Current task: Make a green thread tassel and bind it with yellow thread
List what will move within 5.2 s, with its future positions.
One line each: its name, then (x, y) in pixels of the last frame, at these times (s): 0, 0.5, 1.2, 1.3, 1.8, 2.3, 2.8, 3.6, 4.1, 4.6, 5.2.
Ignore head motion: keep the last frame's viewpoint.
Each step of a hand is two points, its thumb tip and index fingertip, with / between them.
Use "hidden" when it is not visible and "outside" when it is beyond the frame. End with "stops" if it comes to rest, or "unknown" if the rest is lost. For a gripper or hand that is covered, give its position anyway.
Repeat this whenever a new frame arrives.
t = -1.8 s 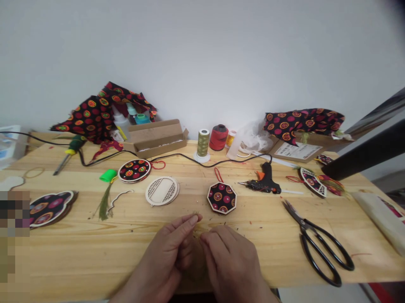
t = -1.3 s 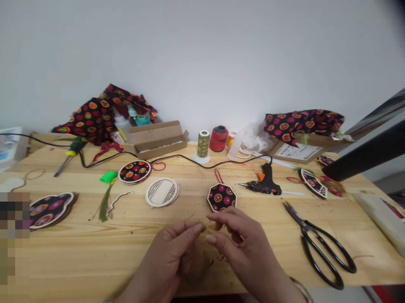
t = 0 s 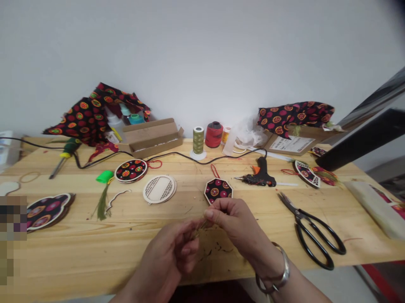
green thread bundle: (200, 227) (202, 224) (203, 224) (203, 224) (202, 226) (204, 225) (206, 222) (200, 219) (199, 220) (201, 221) (202, 223)
left hand: (194, 221)/(204, 226) (202, 220)/(209, 226) (204, 221)/(211, 224) (204, 221)/(211, 224) (201, 221)/(207, 231) (204, 222)/(211, 231) (206, 225)/(203, 241) (200, 217)/(203, 227) (200, 222)/(203, 237) stops
right hand: (205, 213)/(211, 221) (203, 211)/(208, 220) (203, 212)/(208, 221) (203, 213)/(208, 221) (203, 213)/(208, 221) (202, 213)/(208, 222) (207, 208)/(204, 218) (200, 240)/(201, 208) (205, 225)/(198, 225) (212, 214)/(208, 223) (207, 225)/(203, 232)

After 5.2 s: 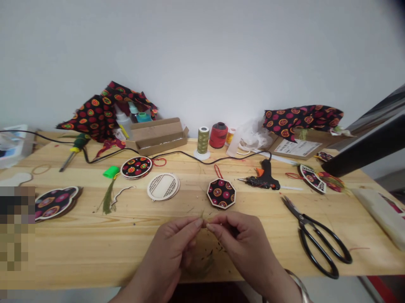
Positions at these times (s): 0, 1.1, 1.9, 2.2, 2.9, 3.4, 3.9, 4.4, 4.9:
green thread bundle: (204, 222) (207, 231) (208, 227) (208, 226) (205, 218) (204, 220) (198, 212) (197, 210) (195, 210)
left hand: (204, 220)/(205, 236) (211, 228)/(213, 246) (211, 229)/(211, 235) (209, 226)/(214, 237) (209, 219)/(211, 230) (206, 217)/(208, 231) (204, 211)/(204, 223) (202, 209)/(202, 221) (201, 205)/(208, 207)
right hand: (210, 224)/(205, 231) (205, 226)/(208, 228) (208, 216)/(211, 223) (208, 215)/(212, 224) (222, 213)/(218, 192) (213, 226)/(216, 192) (212, 228)/(207, 206) (225, 218)/(221, 223) (217, 242)/(217, 253)

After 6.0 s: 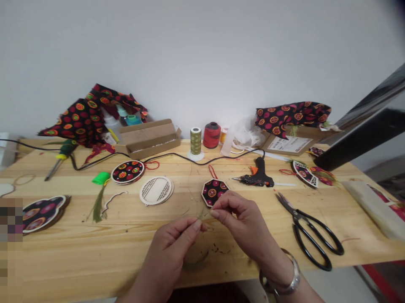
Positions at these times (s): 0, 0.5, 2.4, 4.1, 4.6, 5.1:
green thread bundle: (201, 219) (200, 220) (184, 218) hidden hidden hidden
left hand: (204, 223)/(207, 231) (204, 221)/(208, 235) (179, 201)/(175, 182) unknown
right hand: (213, 210)/(214, 214) (203, 232)/(202, 242) (189, 207)/(175, 190) (183, 105)/(180, 113) (198, 44)/(194, 48) (246, 213)/(215, 208)

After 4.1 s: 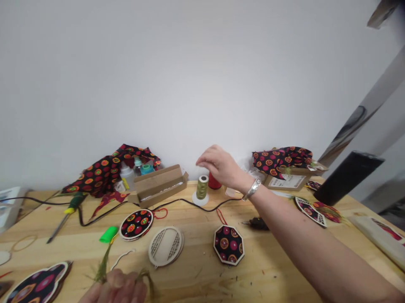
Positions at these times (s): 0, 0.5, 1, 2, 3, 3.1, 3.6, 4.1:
green thread bundle: hidden hidden hidden outside (255, 292) outside outside outside
right hand: (200, 163)/(198, 169) (210, 123)/(208, 126) (273, 274)/(246, 271) outside (263, 290)/outside outside (260, 288)/outside outside

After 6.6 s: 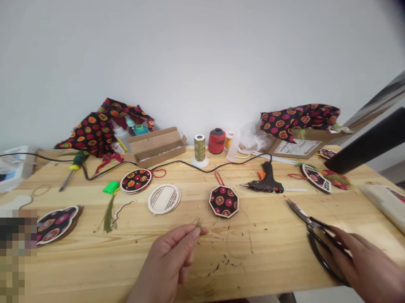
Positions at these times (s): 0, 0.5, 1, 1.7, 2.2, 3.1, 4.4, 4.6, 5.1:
green thread bundle: (197, 227) (202, 227) (204, 230) (209, 237) (209, 238) (201, 232) (194, 227) stops
black scissors: hidden hidden hidden (249, 260) (251, 261) (251, 271) (311, 220) (322, 229) (322, 229)
yellow thread strand: (229, 242) (231, 242) hidden hidden hidden hidden (261, 234) (254, 232) (234, 226)
left hand: (201, 226)/(205, 231) (205, 226)/(206, 233) (206, 231)/(207, 244) (214, 237)/(214, 256) (212, 240)/(210, 263) (203, 235)/(203, 244) (195, 231)/(197, 234) (196, 232)/(198, 235) (198, 233)/(200, 240)

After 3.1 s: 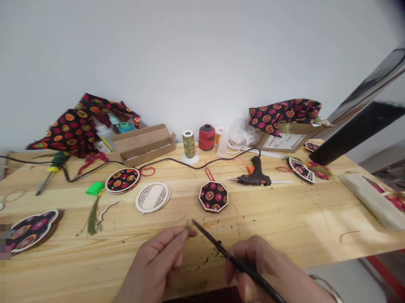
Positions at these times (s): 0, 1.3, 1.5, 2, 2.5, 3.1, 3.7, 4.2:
green thread bundle: (188, 227) (182, 223) (182, 224) (183, 225) (189, 228) (184, 223) (179, 218) (179, 217)
black scissors: (233, 259) (294, 209) (302, 216) stops
yellow thread strand: hidden (250, 225) (243, 224) (222, 219) (207, 227) (206, 232) (199, 238) (197, 239)
left hand: (189, 230)/(191, 239) (182, 227)/(185, 229) (182, 228)/(186, 231) (184, 228)/(188, 235) (194, 231)/(198, 245) (189, 224)/(194, 232) (184, 219)/(189, 223) (184, 219)/(189, 221)
right hand: (229, 295)/(238, 293) (293, 212)/(290, 212) (255, 214)/(257, 218) (232, 211)/(232, 220) (213, 242)/(209, 251) (206, 257)/(197, 261) (211, 260)/(204, 268) (216, 263)/(212, 275)

